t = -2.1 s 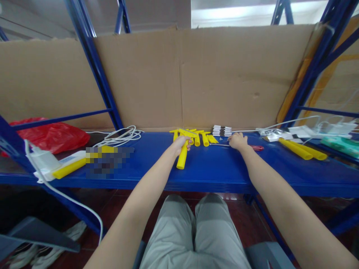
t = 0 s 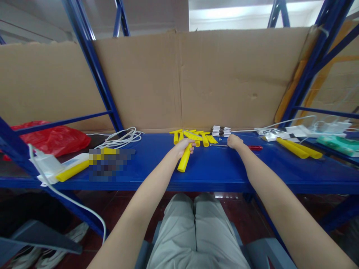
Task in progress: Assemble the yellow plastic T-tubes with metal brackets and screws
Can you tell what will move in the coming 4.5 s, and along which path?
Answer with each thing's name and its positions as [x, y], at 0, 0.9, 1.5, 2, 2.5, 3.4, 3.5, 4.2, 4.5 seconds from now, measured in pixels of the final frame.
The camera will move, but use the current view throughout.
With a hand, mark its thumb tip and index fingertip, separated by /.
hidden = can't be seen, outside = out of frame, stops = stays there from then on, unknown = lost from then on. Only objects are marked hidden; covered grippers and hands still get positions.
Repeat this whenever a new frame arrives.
left hand: [195, 142]/[195, 140] [198, 144]/[198, 142] [198, 145]/[198, 143] [199, 143]/[200, 141] [201, 143]/[200, 142] stops

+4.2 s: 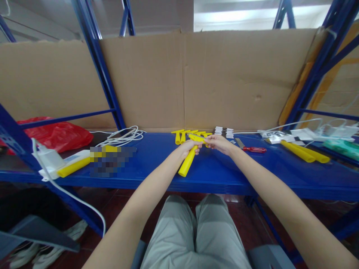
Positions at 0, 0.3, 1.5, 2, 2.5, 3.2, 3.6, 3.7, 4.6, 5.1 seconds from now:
yellow plastic T-tube: [190, 157] [190, 157] [189, 156] [188, 156] [188, 156] [188, 156] [188, 157] [188, 157] [186, 155] [182, 155]
red-handled screwdriver: [246, 149] [246, 149] [246, 149] [246, 149] [246, 149] [244, 136] [238, 137] [238, 137] [233, 136] [227, 140]
left hand: [205, 143]/[202, 143] [205, 143]/[202, 143] [201, 142]/[200, 141] [199, 140]/[198, 139] [199, 141]/[197, 140] [197, 142]/[197, 140] [198, 143]/[198, 141] [199, 143]/[197, 141] [196, 141]/[194, 140] [189, 141]/[190, 141]
right hand: [202, 141]/[205, 141] [202, 142]/[205, 141] [234, 138]/[239, 140] unknown

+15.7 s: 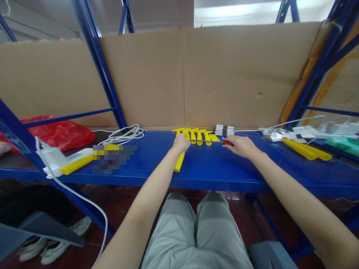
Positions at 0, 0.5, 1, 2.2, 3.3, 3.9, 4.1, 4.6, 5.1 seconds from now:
red-handled screwdriver: [225, 143] [225, 143] [229, 140] [233, 146] stops
left hand: [188, 143]/[189, 144] [188, 142]/[189, 144] [189, 143]/[190, 143] [189, 143]/[191, 144] [194, 143]/[193, 132] stops
right hand: [225, 144]/[225, 142] [223, 144]/[224, 143] [227, 141]/[227, 141] [236, 146]/[232, 146] [234, 144]/[233, 144] [227, 137]/[222, 137] [228, 138]/[222, 139] [227, 139]/[222, 140] [227, 143]/[225, 143]

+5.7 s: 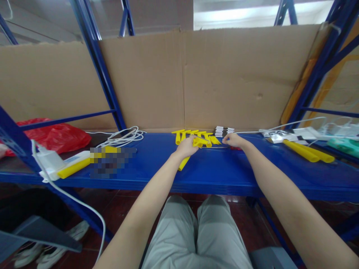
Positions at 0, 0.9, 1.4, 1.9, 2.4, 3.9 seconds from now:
small metal screw: [223, 141] [207, 142] [208, 143] [209, 144] [209, 146] hidden
left hand: [196, 147]/[196, 137] [201, 148]/[203, 140] [202, 150]/[205, 142] [203, 151]/[206, 143] stops
right hand: [223, 142]/[222, 144] [208, 143]/[208, 145] [208, 145]/[208, 146] [210, 146]/[210, 147] [210, 148]/[210, 149] [209, 146]/[204, 140]

